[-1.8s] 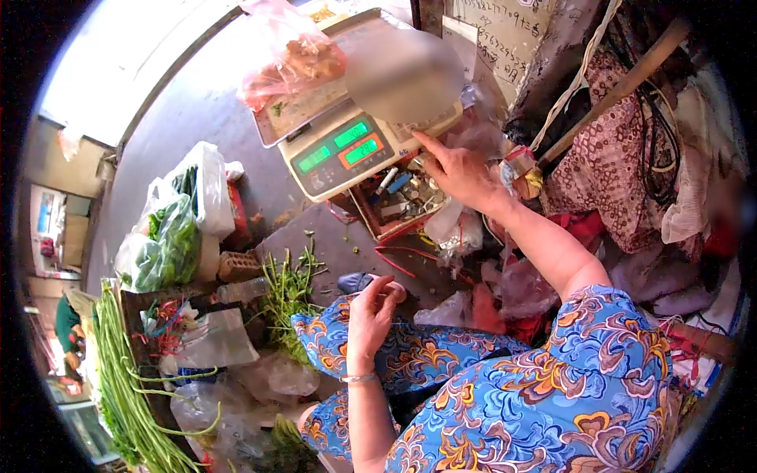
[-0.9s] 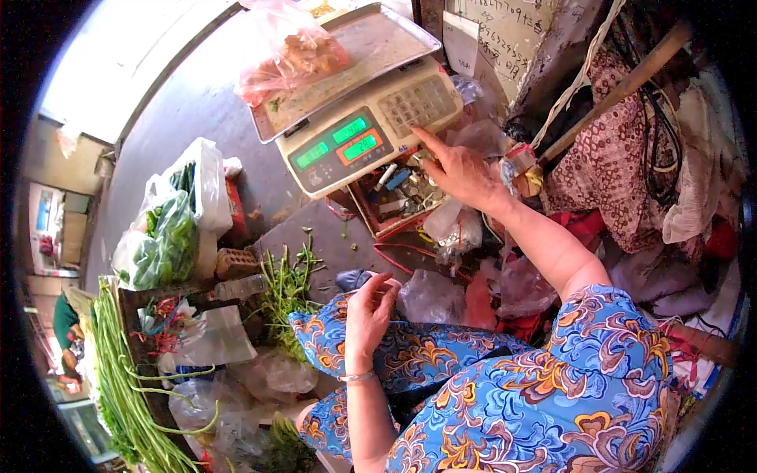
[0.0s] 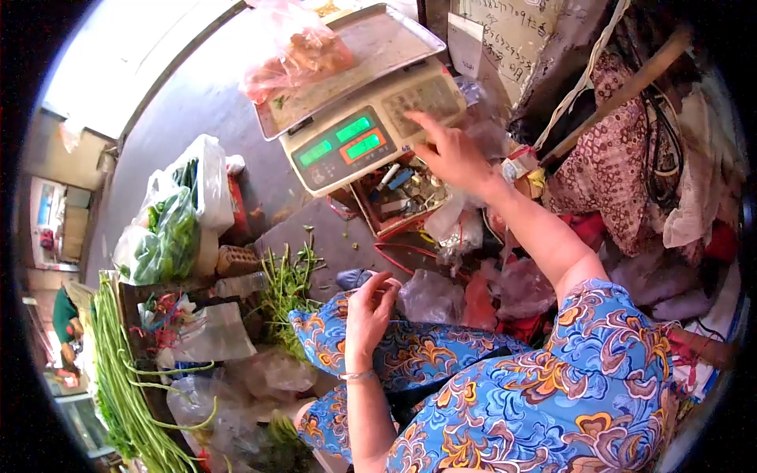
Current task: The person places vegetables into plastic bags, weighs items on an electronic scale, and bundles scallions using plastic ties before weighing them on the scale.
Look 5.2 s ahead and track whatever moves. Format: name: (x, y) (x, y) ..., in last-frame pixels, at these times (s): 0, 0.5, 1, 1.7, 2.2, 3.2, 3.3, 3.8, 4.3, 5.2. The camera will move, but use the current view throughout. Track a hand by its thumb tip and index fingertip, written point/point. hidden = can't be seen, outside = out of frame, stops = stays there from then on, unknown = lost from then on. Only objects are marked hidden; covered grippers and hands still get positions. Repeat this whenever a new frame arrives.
pink plastic bag of ginger: (299, 57) (299, 57) (299, 57) (299, 57) (284, 57) (290, 66) (279, 72) (240, 306) (285, 435) (299, 461)
crumpled clear plastic bag: (432, 297) (428, 297) (500, 281) (516, 295) hidden hidden hidden hidden hidden hidden
left hand: (395, 289)/(391, 275) (394, 289)/(391, 277) (392, 290)/(390, 278) (394, 290)/(390, 276) (391, 290)/(385, 276) (376, 302)/(370, 286) (374, 307)/(369, 290) (317, 385)/(305, 371) outside/(255, 471) outside
right hand: (415, 151)/(409, 123) (414, 304)/(407, 299) (490, 304)/(488, 301) (481, 283)/(478, 277) (288, 40)/(296, 6) (254, 54)/(252, 51) (235, 56)/(236, 55) (164, 331)/(160, 320) outside/(275, 470) outside

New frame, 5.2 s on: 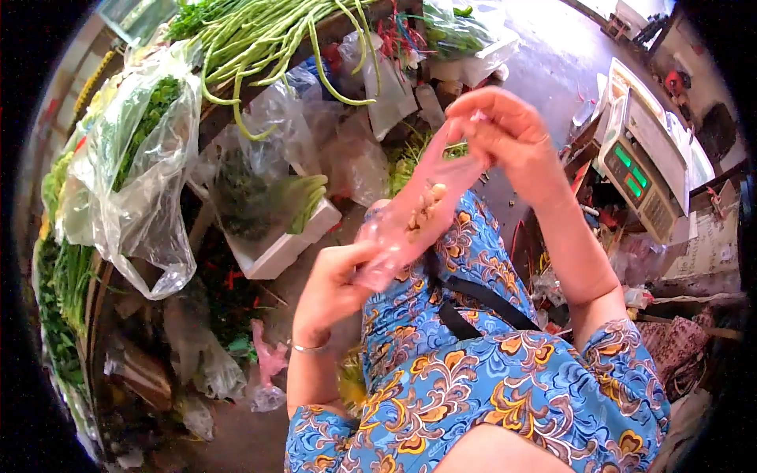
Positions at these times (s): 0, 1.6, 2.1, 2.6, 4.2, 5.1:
pink plastic bag of ginger: (420, 213) (330, 226) (392, 253) (393, 240) (375, 241) (360, 259)
left hand: (385, 275)/(386, 252) (286, 228)/(277, 199) (456, 265)/(459, 245) (451, 248)/(453, 243) (430, 221)/(441, 217) (422, 221)/(435, 215)
right hand: (469, 127)/(451, 115) (638, 221)/(651, 215) (646, 224)/(658, 220) (646, 212)/(655, 205) (543, 172)/(559, 137) (368, 157)/(367, 153)

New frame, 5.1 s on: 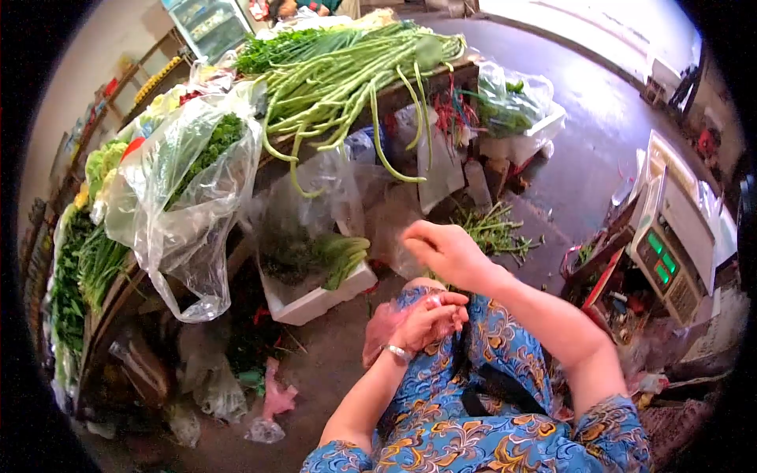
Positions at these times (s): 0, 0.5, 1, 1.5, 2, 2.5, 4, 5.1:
pink plastic bag of ginger: (388, 330) (380, 330) (386, 327) (387, 327) (385, 326) (385, 326) (401, 321) (386, 331)
right hand: (411, 243)/(410, 238) (426, 274)/(427, 271) stops

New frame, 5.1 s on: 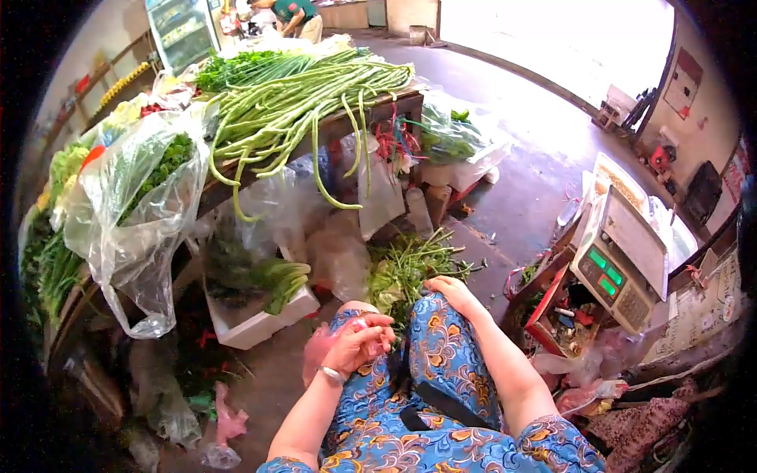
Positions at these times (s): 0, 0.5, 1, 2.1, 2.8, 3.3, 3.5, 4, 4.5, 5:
pink plastic bag of ginger: (323, 352) (321, 353) (326, 348) (356, 337) (358, 338) (357, 334) (347, 336) (329, 355) (321, 361) (320, 359)
right hand: (432, 284)/(426, 286) (446, 293)/(441, 294) (448, 292)/(441, 292) (450, 292)/(446, 292) (466, 292)/(464, 285) (601, 211)/(613, 204) (593, 223)/(603, 211) (594, 233)/(603, 220) (592, 242)/(597, 232) (588, 245)/(592, 234)

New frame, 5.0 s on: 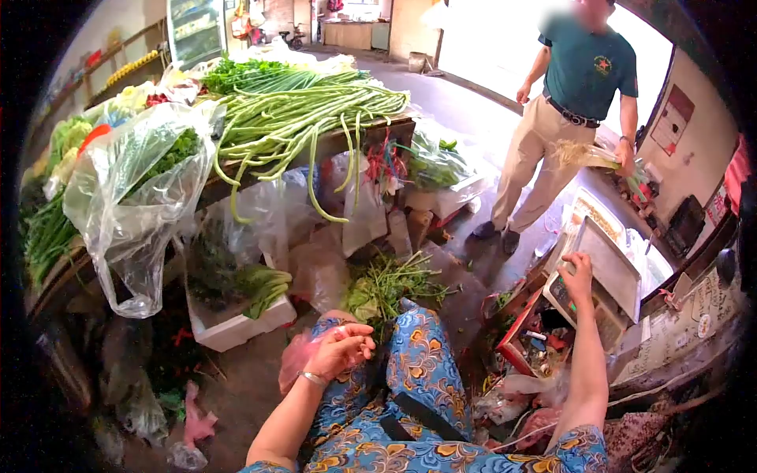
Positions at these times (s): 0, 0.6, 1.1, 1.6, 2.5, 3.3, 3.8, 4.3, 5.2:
pink plastic bag of ginger: (299, 358) (290, 360) (280, 327) (254, 277) (255, 106) (260, 94) (259, 95) (261, 93) (257, 123)
celery bundle with red ties: (248, 72) (248, 72) (248, 72) (248, 72) (248, 72) (267, 83) (269, 77) (270, 80) (279, 39)
left hand: (360, 336)/(370, 330) (357, 366)/(365, 349) (310, 349)/(323, 333) (308, 307)/(320, 280) (260, 102)/(254, 97) (259, 114)/(255, 112) (260, 114)/(255, 114) (259, 110)/(256, 111) (260, 124)/(254, 124)
right hand: (561, 270)/(565, 260) (467, 288)/(466, 284) (383, 300)/(378, 295) (384, 297)/(378, 294) (322, 50)/(318, 46) (302, 69)/(285, 61) (308, 66)/(295, 60) (305, 70)/(294, 62) (324, 35)/(317, 29)

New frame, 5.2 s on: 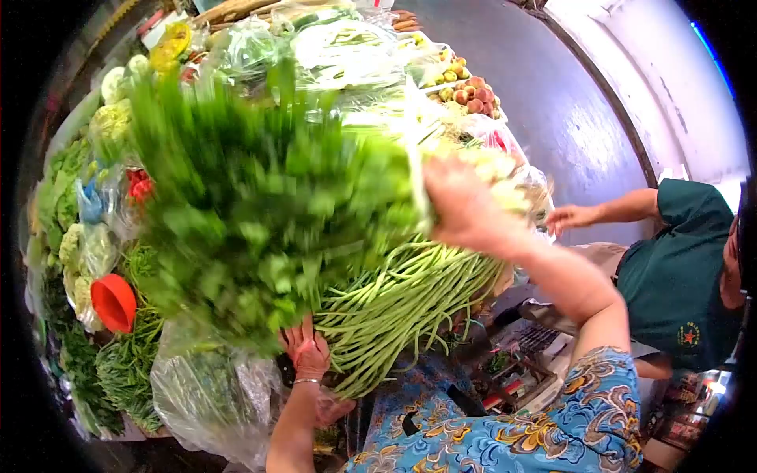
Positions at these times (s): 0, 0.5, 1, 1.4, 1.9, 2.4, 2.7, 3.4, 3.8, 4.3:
celery bundle with red ties: (325, 201) (342, 248) stops
loose celery bunch: (373, 122) (373, 122) (373, 122) (373, 122) (373, 122) (373, 122) (338, 118) (321, 110) (257, 151) (265, 150)
large clear plastic celery wrap: (408, 118) (408, 118) (387, 116) (432, 105) (439, 105) (439, 105) (439, 101) (426, 93) (352, 120) (364, 133)
left hand: (320, 338)/(309, 322) (322, 349)/(313, 340) (311, 365)/(305, 354) (316, 351)/(310, 345) (310, 361)/(304, 352) (316, 359)/(307, 348) (320, 359)/(310, 343) unknown
right hand: (427, 212)/(416, 179) (363, 147)/(371, 130) (398, 110)/(398, 107) (466, 80)/(469, 80) (402, 113)/(395, 108) (375, 133)/(352, 108) (374, 137)/(350, 120) (358, 124)/(347, 94) (289, 165)/(275, 137) (385, 108)/(389, 102)

